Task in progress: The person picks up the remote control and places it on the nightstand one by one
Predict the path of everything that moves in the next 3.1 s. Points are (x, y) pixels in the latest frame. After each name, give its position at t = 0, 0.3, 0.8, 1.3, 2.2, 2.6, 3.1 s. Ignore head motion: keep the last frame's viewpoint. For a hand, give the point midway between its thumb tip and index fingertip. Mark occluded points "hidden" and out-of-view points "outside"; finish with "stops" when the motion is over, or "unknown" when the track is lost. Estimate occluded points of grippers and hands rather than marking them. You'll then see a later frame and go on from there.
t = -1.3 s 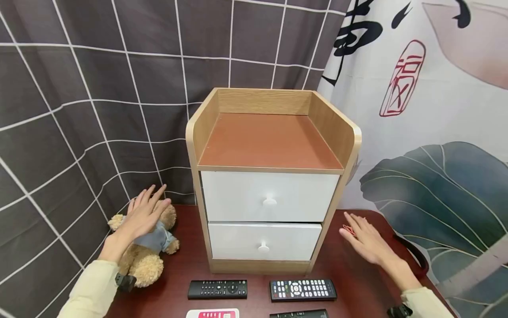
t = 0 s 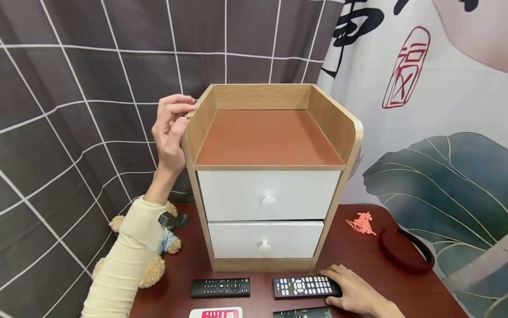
large black remote with white buttons: (306, 287) (307, 287) (305, 287) (302, 284) (280, 284) (287, 266) (280, 153)
right hand: (325, 290) (325, 292) (321, 291) (319, 288) (305, 301) (309, 281) (295, 172)

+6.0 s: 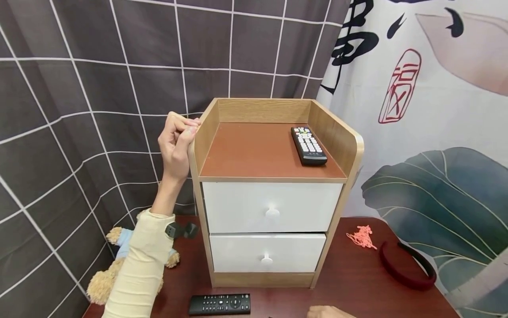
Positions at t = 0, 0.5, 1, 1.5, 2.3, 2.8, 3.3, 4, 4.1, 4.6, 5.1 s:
slim black remote with green button: hidden (292, 293) (288, 223) (284, 156) (265, 138) (268, 141) (271, 146) stops
right hand: outside (307, 303) (304, 241) (298, 173) (272, 142) (273, 144) (226, 256) (232, 314) stops

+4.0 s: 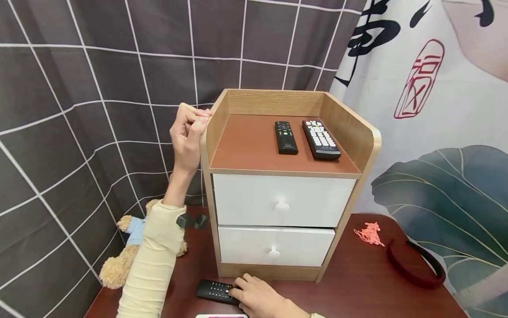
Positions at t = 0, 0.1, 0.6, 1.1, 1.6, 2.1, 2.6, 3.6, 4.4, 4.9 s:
black remote with small gray buttons: (224, 293) (224, 293) (225, 296) (226, 295) (224, 298) (243, 275) (257, 222) (257, 126) (259, 145) (262, 134)
right hand: (238, 304) (237, 303) (238, 304) (238, 307) (239, 308) (263, 281) (276, 239) (261, 130) (252, 131) (244, 145)

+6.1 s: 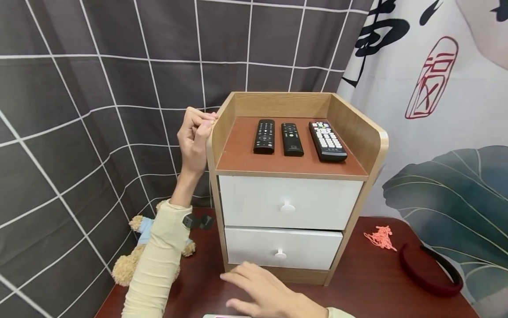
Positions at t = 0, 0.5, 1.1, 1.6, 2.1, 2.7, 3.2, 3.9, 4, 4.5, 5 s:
white remote with pink face: (225, 316) (225, 316) (222, 316) (225, 312) (229, 307) (256, 257) (264, 203) (246, 107) (246, 109) (239, 132) (239, 141)
right hand: (225, 293) (237, 316) outside outside (246, 317) (269, 265) (275, 205) (251, 106) (247, 107) (238, 126) (234, 128)

